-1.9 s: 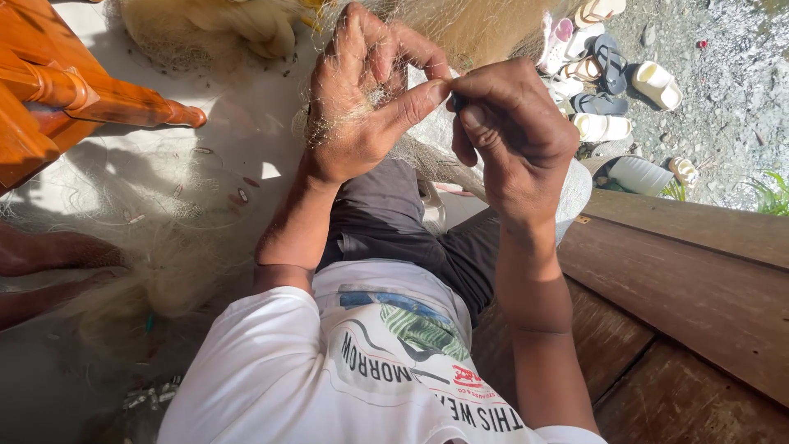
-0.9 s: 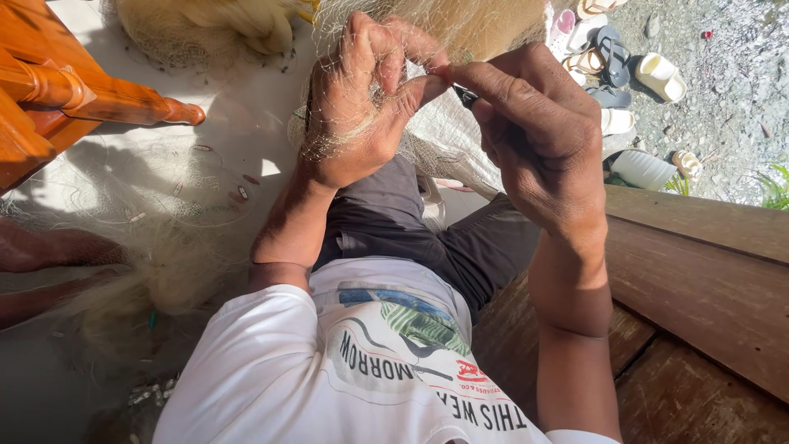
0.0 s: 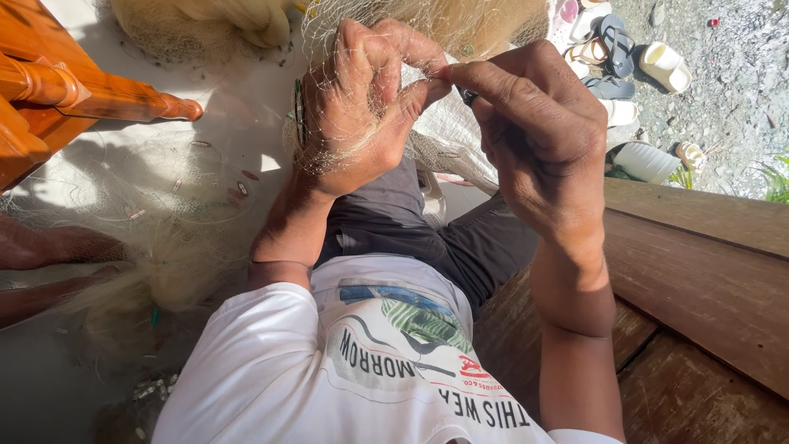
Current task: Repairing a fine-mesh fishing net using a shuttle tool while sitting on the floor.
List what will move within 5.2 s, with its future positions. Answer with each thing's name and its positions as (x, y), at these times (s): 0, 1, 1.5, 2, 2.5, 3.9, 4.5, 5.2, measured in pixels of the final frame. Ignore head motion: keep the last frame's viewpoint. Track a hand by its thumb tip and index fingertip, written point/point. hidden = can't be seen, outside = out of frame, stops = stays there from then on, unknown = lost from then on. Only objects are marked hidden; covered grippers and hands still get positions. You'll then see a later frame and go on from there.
fine-mesh fishing net: (413, 17) (419, 19) (420, 19) (421, 20) (420, 21) (433, 25) (420, 23) outside
black netting shuttle: (469, 95) (532, 75) (641, 167) (551, 172) (574, 193) (600, 125) (584, 100) (644, 31)
left hand: (439, 83)/(401, 77) (442, 94)/(392, 80) (445, 91)/(388, 83) (442, 91)/(385, 82) (435, 94)/(378, 80) (417, 73)/(420, 9) (401, 61)/(403, 51) (433, 82)/(434, 85)
right hand: (475, 99)/(448, 77) (546, 82)/(542, 40) (604, 180)/(616, 119) (527, 152)/(526, 144) (540, 193)/(532, 169) (575, 121)/(568, 119) (559, 101)/(550, 97) (630, 27)/(615, 14)

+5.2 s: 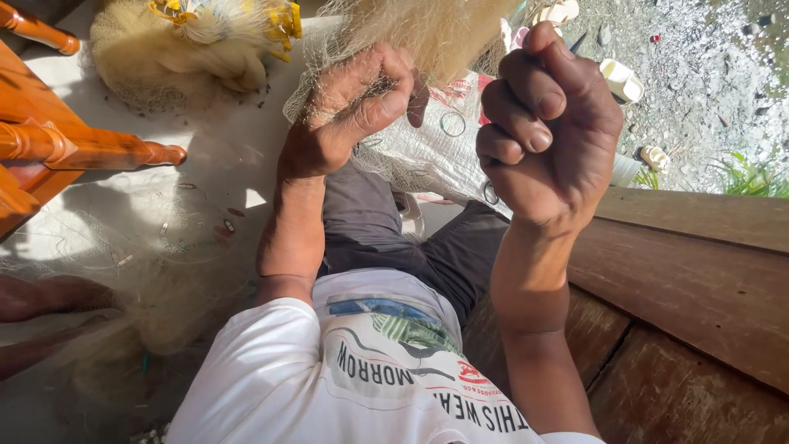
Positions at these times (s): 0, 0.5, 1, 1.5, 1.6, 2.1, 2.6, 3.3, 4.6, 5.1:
fine-mesh fishing net: (401, 30) (427, 25) (456, 29) (460, 30) (458, 31) (439, 25) (421, 29) (432, 34) (439, 40) (447, 40)
black netting shuttle: (572, 52) (509, 113) (460, 161) (419, 161) (414, 161) (442, 147) (471, 133) hidden hidden (463, 138)
left hand: (398, 104)/(399, 107) (429, 121)/(419, 119) (426, 92)/(445, 112) (428, 105)/(433, 85) (431, 103)/(433, 83) (421, 88)/(425, 85) (434, 111)/(436, 99) (429, 115)/(420, 95) (448, 118)/(447, 110) (439, 96)/(428, 100)
right hand: (562, 49)/(545, 40) (577, 50)/(564, 43) (436, 131)/(445, 101) (405, 124)/(417, 86) (400, 120)/(406, 88) (382, 139)/(383, 96) (446, 122)/(457, 94) (460, 123)/(456, 122) (461, 139)/(453, 136) (472, 135)/(474, 85)

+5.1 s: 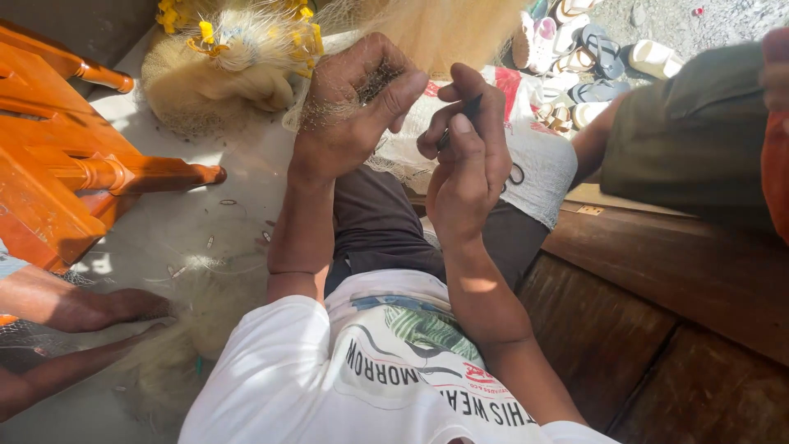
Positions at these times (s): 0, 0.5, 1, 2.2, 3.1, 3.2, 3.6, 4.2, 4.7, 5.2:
fine-mesh fishing net: (419, 30) (420, 31) (416, 32) (400, 33) (407, 29) (405, 32) (404, 37) (404, 40) (410, 41) (413, 44)
black netting shuttle: (451, 126) (461, 113) (471, 98) (430, 103) (488, 243) (534, 268) (601, 176) (459, 185) (464, 184) (439, 184)
left hand: (419, 86)/(409, 92) (421, 84)/(417, 92) (408, 87)/(407, 93) (418, 97)/(415, 100) (417, 85)/(416, 91) (417, 85)/(416, 90) (428, 103)/(424, 103) (428, 105)/(426, 103) (439, 108)/(430, 103) (443, 114)/(433, 112)
right hand: (458, 121)/(457, 72) (446, 110)/(449, 79) (447, 100)/(435, 80) (443, 107)/(438, 91) (486, 257)/(508, 243) (541, 288)/(579, 263) (617, 193)/(637, 167) (479, 180)/(494, 138) (474, 192)/(484, 134) (451, 173)/(457, 121)

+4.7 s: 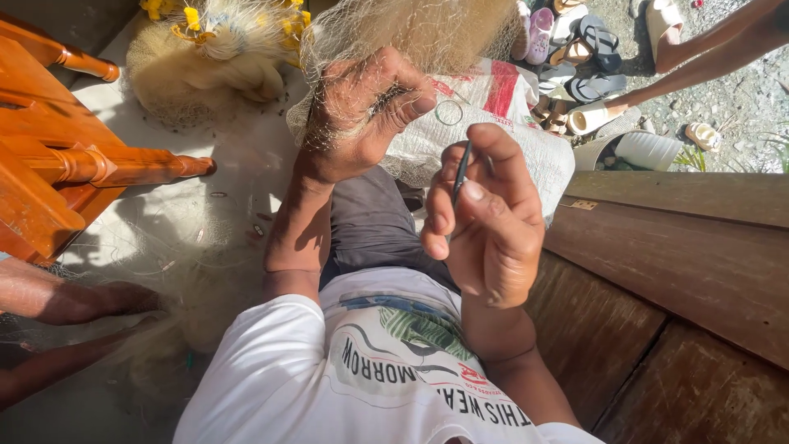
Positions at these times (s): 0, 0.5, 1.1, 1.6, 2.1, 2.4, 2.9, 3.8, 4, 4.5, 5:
fine-mesh fishing net: (401, 30) (404, 32) (405, 33) (405, 35) (398, 39) (397, 40) (397, 41) (390, 48) stops
black netting shuttle: (460, 179) (434, 179) (442, 167) (440, 170) (434, 172) (441, 170) (447, 164) (447, 162) (443, 164) (458, 144) (438, 133)
left hand: (432, 100)/(423, 95) (437, 106)/(426, 105) (437, 108)/(426, 105) (439, 111)/(430, 105) (435, 114)/(430, 106) (431, 113)/(426, 104) (421, 112)/(412, 98) stops
right hand: (470, 187)/(480, 126) (446, 168)/(452, 113) (453, 166)/(462, 112) (453, 165)/(462, 108) (447, 164)/(442, 116) (454, 166)/(450, 118) (461, 162)/(458, 114) (463, 159)/(462, 115) (456, 160)/(459, 110) (458, 162)/(480, 129) (448, 155)/(449, 120)

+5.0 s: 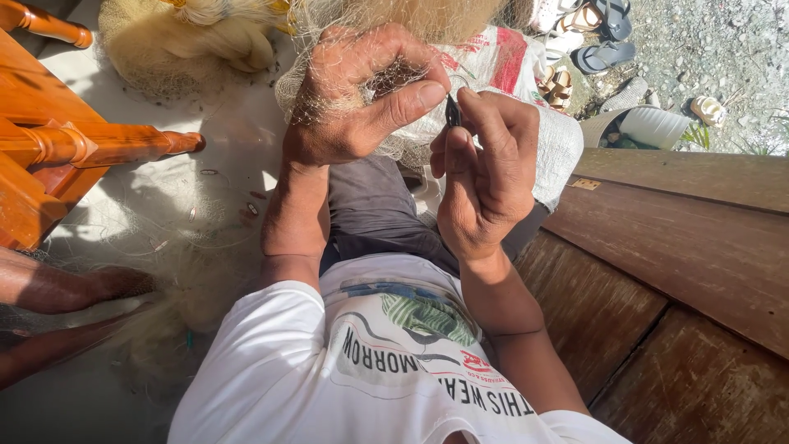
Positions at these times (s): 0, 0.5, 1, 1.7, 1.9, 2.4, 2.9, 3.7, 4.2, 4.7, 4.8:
fine-mesh fishing net: (397, 15) (394, 16) (395, 16) (391, 13) (390, 14) (412, 17) (409, 25) (376, 65) (367, 67) stops
black netting shuttle: (452, 115) (449, 115) (455, 134) (472, 75) (581, 131) (511, 107) (507, 118) (524, 110) (530, 106) (542, 89) (545, 82)
left hand: (437, 93)/(438, 85) (438, 97)/(439, 84) (434, 98)/(435, 89) (450, 80)/(443, 69) (433, 81)/(437, 69) (409, 60)/(428, 61) (410, 74)/(418, 66) (415, 87)/(421, 76) (409, 90)/(412, 86) stops
right hand: (461, 139)/(466, 100) (461, 146)/(457, 98) (465, 137)/(473, 95) (457, 84)/(463, 51) (598, 171)/(619, 150) (466, 90)/(477, 62) (458, 100)/(464, 90) (478, 90)/(481, 81) (483, 83)/(488, 78) (491, 63)/(495, 59) (492, 57)/(499, 53)

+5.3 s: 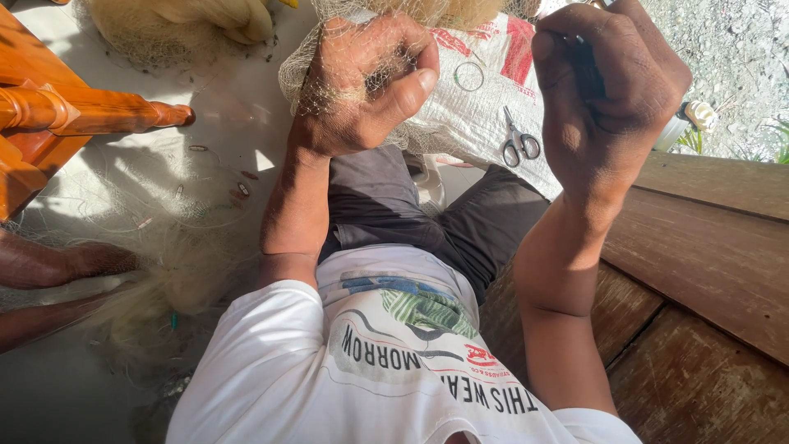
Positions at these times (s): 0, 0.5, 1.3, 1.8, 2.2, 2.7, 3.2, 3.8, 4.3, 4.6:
fine-mesh fishing net: (376, 52) (378, 50) (379, 57) (377, 64) (364, 63) (366, 62) (368, 56) outside outside outside
black netting shuttle: (587, 69) (549, 144) (559, 153) (584, 131) (667, 95) (551, 167) (544, 163) (554, 155) hidden hidden
small black-handled scissors: (518, 139) (518, 139) (518, 139) (518, 139) (518, 139) (518, 139) (518, 139) (544, 134) (534, 150) (588, 161)
left hand: (424, 80)/(428, 75) (425, 76)/(426, 75) (427, 81)/(429, 77) (427, 87)/(428, 90) (418, 93)/(422, 92) (420, 83)/(416, 82) (406, 81)/(420, 67) (378, 32)/(392, 30) (371, 38)/(376, 24) (387, 28)/(384, 8)
right hand: (529, 36)/(539, 33) (502, 123)/(505, 109) (516, 133)/(519, 116) (553, 124)/(548, 117) (610, 96)/(612, 94) (521, 165)/(517, 165) (524, 148)/(528, 138) (538, 154)/(546, 138) (523, 161)/(536, 137) (557, 179)/(572, 147)

